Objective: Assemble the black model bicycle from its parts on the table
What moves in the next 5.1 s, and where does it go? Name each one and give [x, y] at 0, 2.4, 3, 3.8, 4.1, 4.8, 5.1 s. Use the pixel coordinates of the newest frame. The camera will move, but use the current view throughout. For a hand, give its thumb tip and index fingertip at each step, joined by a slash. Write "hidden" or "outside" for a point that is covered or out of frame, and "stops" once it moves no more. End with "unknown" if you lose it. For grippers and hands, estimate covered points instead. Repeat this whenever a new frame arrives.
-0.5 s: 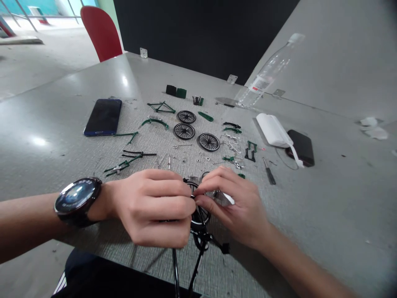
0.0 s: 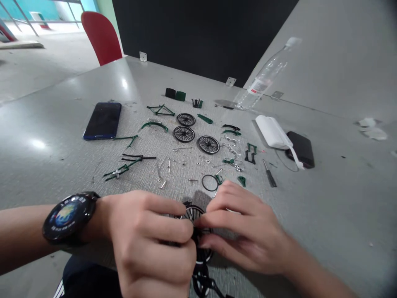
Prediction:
black model bicycle frame with rear wheel: [200, 252] [204, 243] [196, 198] [188, 204] [189, 196] [166, 197] [166, 208]
left hand: [192, 268]/[167, 263] [204, 235]/[184, 234] [205, 215]/[200, 183] [198, 173]/[184, 179] [191, 161]/[183, 173] [186, 171]/[182, 186] [183, 186]/[176, 199]
right hand: [198, 233]/[199, 224] [211, 209]/[203, 213] [225, 185]/[219, 183] [207, 198]/[205, 210] [216, 197]/[213, 199] [212, 184]/[214, 170] [234, 166]/[230, 164]

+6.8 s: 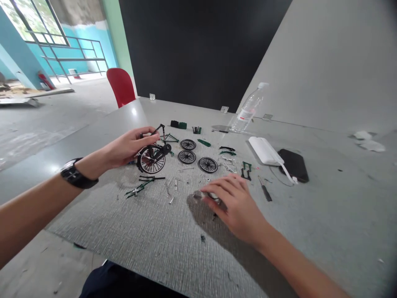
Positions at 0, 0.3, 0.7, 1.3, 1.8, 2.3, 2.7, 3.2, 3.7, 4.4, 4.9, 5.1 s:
black model bicycle frame with rear wheel: [154, 154] [159, 155] [190, 156] [160, 127] [152, 124] [165, 138] [180, 159] [195, 174] [196, 175] [196, 181] stops
small black U-shaped bicycle stand: [246, 175] [246, 175] [246, 175] hidden hidden [245, 176] [257, 165] [215, 183] [221, 183] [206, 186] [201, 188] [200, 187]
left hand: [161, 134]/[159, 141] [161, 140]/[155, 144] [193, 147]/[182, 144] [160, 127]/[153, 119] [154, 122]/[145, 115] [168, 136]/[159, 128] [184, 158]/[177, 147] [196, 173]/[193, 159] [197, 174]/[195, 161] [199, 179]/[196, 165] [196, 172]/[192, 162] [195, 173]/[191, 162]
right hand: [206, 195]/[203, 191] [218, 178]/[213, 177] [236, 197]/[235, 195] [235, 182]/[236, 180] [245, 169]/[242, 172] [246, 175]/[248, 178] [263, 160]/[260, 160] [226, 186]/[220, 181] [231, 190]/[224, 184] [217, 195]/[211, 191] [212, 197]/[206, 193] [211, 198]/[205, 193]

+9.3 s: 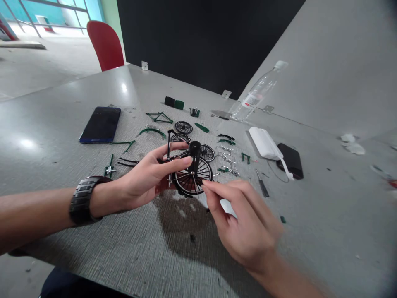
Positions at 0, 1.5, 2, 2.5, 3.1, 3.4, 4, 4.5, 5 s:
right hand: [211, 190]/[205, 185] [214, 187]/[208, 186] [213, 185]/[207, 182] [215, 186]/[206, 181] [215, 181]/[207, 174] [215, 184]/[206, 179] stops

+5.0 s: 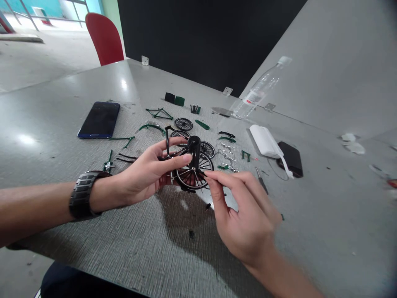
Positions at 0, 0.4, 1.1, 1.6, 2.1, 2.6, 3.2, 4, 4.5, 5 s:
black model bicycle frame with rear wheel: [191, 163] [191, 164] [188, 161] [189, 164] [190, 169] [181, 163] [191, 175] [196, 169] [194, 200] [190, 174]
small black U-shaped bicycle stand: [200, 174] [204, 174] [214, 176] [219, 180] [206, 178] [214, 180] [229, 173] [223, 178] [239, 173] [241, 180]
left hand: [190, 156]/[188, 141] [191, 154]/[187, 141] [187, 149]/[184, 138] [191, 153]/[188, 143] [193, 159]/[190, 146] [182, 135]/[187, 155] [192, 161]/[190, 152] [195, 165]/[191, 144] [186, 200]/[193, 201] [194, 181]/[192, 176]
right hand: [214, 179]/[208, 174] [219, 180]/[210, 175] [225, 182]/[218, 175] [233, 182]/[228, 175] [224, 187]/[213, 178] [231, 183]/[227, 178] [234, 180]/[238, 168] [235, 183]/[233, 179] [250, 177]/[253, 172] [244, 182]/[257, 178]

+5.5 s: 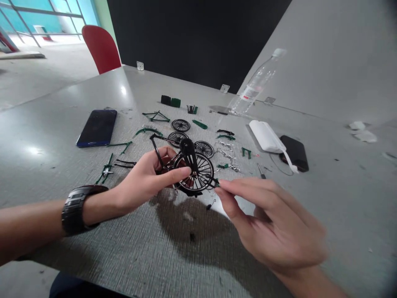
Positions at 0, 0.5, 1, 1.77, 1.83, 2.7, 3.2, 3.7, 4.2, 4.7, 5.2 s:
black model bicycle frame with rear wheel: [189, 166] [189, 168] [190, 170] [189, 170] [189, 171] [189, 172] [188, 173] [188, 177] [189, 177] [189, 176] [185, 171]
small black U-shaped bicycle stand: [212, 181] [206, 180] [204, 179] [202, 179] [202, 179] [200, 183] [200, 184] [198, 188] [200, 188] [203, 189] [213, 191]
right hand: [226, 185]/[221, 184] [223, 187]/[217, 186] [226, 190]/[213, 185] [223, 188]/[211, 185] [223, 188]/[212, 186] [219, 191]/[209, 189] [217, 191]/[207, 188] [213, 196]/[202, 191] [216, 194]/[206, 190] [216, 192]/[208, 189] [218, 190]/[212, 190]

